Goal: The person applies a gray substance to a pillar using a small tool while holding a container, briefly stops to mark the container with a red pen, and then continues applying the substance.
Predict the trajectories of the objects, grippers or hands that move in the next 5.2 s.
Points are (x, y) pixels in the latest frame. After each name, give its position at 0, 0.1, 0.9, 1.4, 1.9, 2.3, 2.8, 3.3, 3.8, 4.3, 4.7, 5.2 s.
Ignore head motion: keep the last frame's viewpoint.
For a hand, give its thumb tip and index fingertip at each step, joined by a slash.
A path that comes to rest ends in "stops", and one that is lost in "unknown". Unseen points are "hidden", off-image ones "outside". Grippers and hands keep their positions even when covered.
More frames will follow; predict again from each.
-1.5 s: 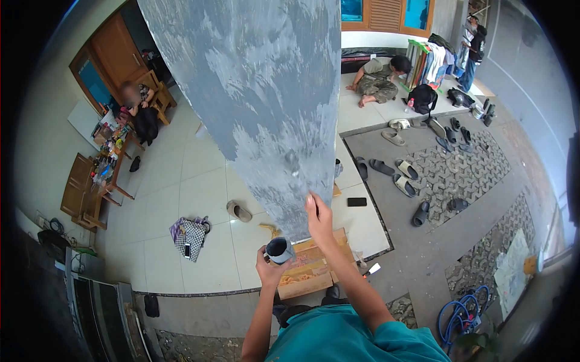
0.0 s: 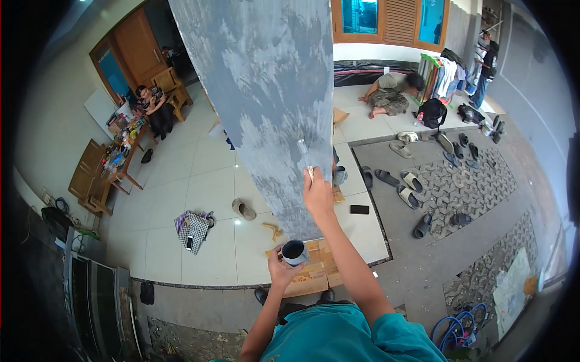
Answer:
small gray paint cup: (294, 252) (293, 253) (284, 254) (287, 256) (280, 258) (269, 256) (272, 256) (278, 255) stops
small wooden-handled paintbrush: (306, 158) (309, 171) (304, 173) (294, 155) (282, 152) (295, 193) (301, 187) (288, 163) (288, 182) (295, 192) (291, 159) (289, 162)
left hand: (304, 263)/(284, 247) (304, 264)/(284, 249) (295, 263)/(274, 249) (299, 265)/(278, 251) (291, 267)/(269, 254) (280, 265)/(260, 252) (283, 265)/(263, 251) (289, 265)/(269, 251) stops
right hand: (305, 172)/(311, 176) (307, 182)/(313, 184) (304, 184)/(310, 189) (293, 170)/(302, 174) (281, 170)/(289, 173) (296, 204)/(302, 206) (300, 200)/(307, 203) (287, 179)/(294, 183) (286, 194)/(292, 197) (295, 203)/(301, 207) (291, 176)/(296, 173) (289, 176)/(294, 172)

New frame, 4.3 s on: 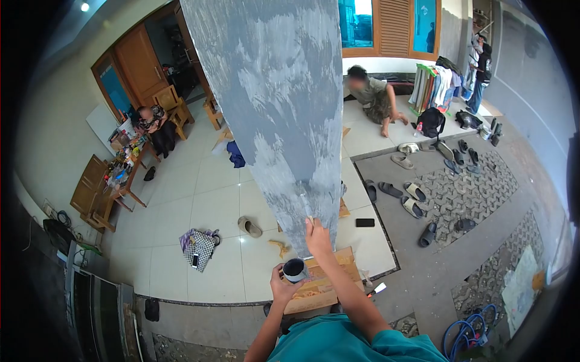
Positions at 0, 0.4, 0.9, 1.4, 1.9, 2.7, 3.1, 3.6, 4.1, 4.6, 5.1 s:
small wooden-handled paintbrush: (306, 207) (303, 176) (301, 178) (294, 199) (298, 192) (280, 198) (279, 185) (270, 171) (270, 195) (267, 195) (275, 199)
right hand: (307, 219)/(312, 222) (304, 192)/(308, 189) (302, 193)/(307, 188) (294, 211)/(299, 211) (299, 205)/(303, 211) (282, 208)/(288, 210) (277, 197)/(283, 200) (269, 186)/(276, 188) (269, 206)/(276, 207) (268, 206)/(275, 207) (275, 210)/(282, 210)

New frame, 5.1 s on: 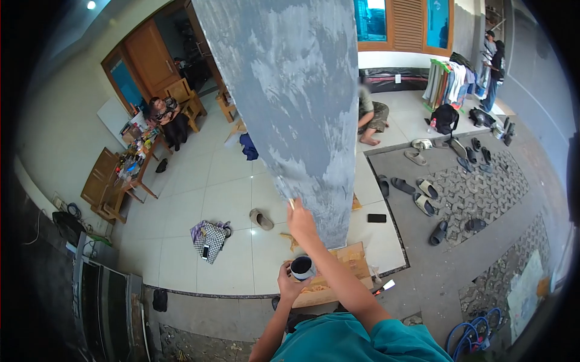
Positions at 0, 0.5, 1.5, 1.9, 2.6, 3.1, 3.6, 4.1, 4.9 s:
small wooden-handled paintbrush: (287, 192) (281, 187) (282, 179) (292, 203) (284, 186) (299, 205) (300, 206) (299, 187) (318, 155)
right hand: (288, 203)/(294, 203) (282, 201)/(288, 202) (283, 196)/(292, 197) (295, 215)/(300, 219) (286, 195)/(285, 196) (302, 214)/(298, 217) (300, 213)/(299, 217) (301, 202)/(305, 206) (321, 176)/(324, 179)

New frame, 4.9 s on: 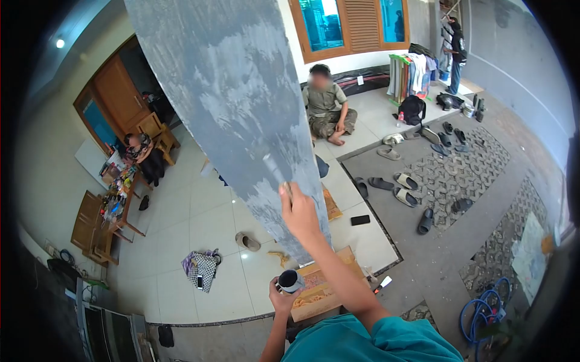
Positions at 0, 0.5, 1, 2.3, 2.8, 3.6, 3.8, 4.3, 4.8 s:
small gray paint cup: (290, 281) (299, 281) (303, 279) stops
small wooden-handled paintbrush: (275, 171) (310, 166) (307, 173) (304, 160) (319, 163) (315, 141) (320, 162) (323, 174) (325, 184)
left hand: (300, 288)/(280, 279) (310, 288)/(289, 277) (314, 286)/(293, 275) stops
right hand: (281, 190)/(285, 192) (312, 182)/(316, 178) (312, 191)/(318, 190) (307, 177)/(314, 176) (324, 176)/(331, 182) (320, 159)/(327, 163) (321, 176)/(327, 178) (323, 187)/(330, 188) (328, 197)/(333, 196)

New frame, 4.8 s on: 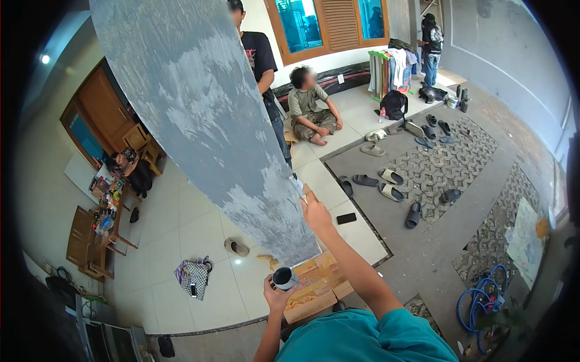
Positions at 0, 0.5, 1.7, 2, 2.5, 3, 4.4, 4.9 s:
small wooden-handled paintbrush: (298, 186) (294, 176) (296, 186) (289, 181) (290, 195) (289, 205) (272, 147) (294, 217)
right hand: (301, 199)/(307, 197) (295, 188)/(303, 187) (298, 199)/(300, 194) (292, 193)/(292, 182) (291, 208)/(297, 203) (293, 219)/(300, 218) (276, 168)/(284, 167) (298, 228)/(303, 228)

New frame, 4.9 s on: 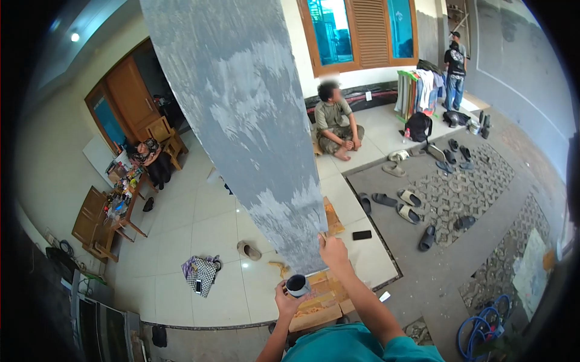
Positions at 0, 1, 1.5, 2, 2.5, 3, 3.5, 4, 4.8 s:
small gray paint cup: (297, 286) (293, 284) (292, 284) (288, 287) (286, 284) (294, 282) (290, 280) (280, 285) (282, 285)
small wooden-handled paintbrush: (319, 226) (232, 102) (223, 118) (244, 125) (250, 132) (232, 121) (210, 119) (184, 116) (197, 129)
left hand: (307, 293)/(287, 282) (304, 291)/(284, 280) (304, 290)/(282, 280) (300, 293)/(279, 283) (296, 292)/(275, 281) (305, 290)/(284, 279) (301, 289)/(278, 277) (292, 291)/(269, 282) (293, 291)/(272, 283)
right hand: (321, 237)/(325, 238) (251, 134)/(250, 113) (249, 150)/(240, 127) (260, 153)/(257, 132) (265, 163)/(262, 145) (249, 153)/(245, 131) (228, 149)/(224, 130) (210, 146)/(199, 121) (224, 155)/(213, 136)

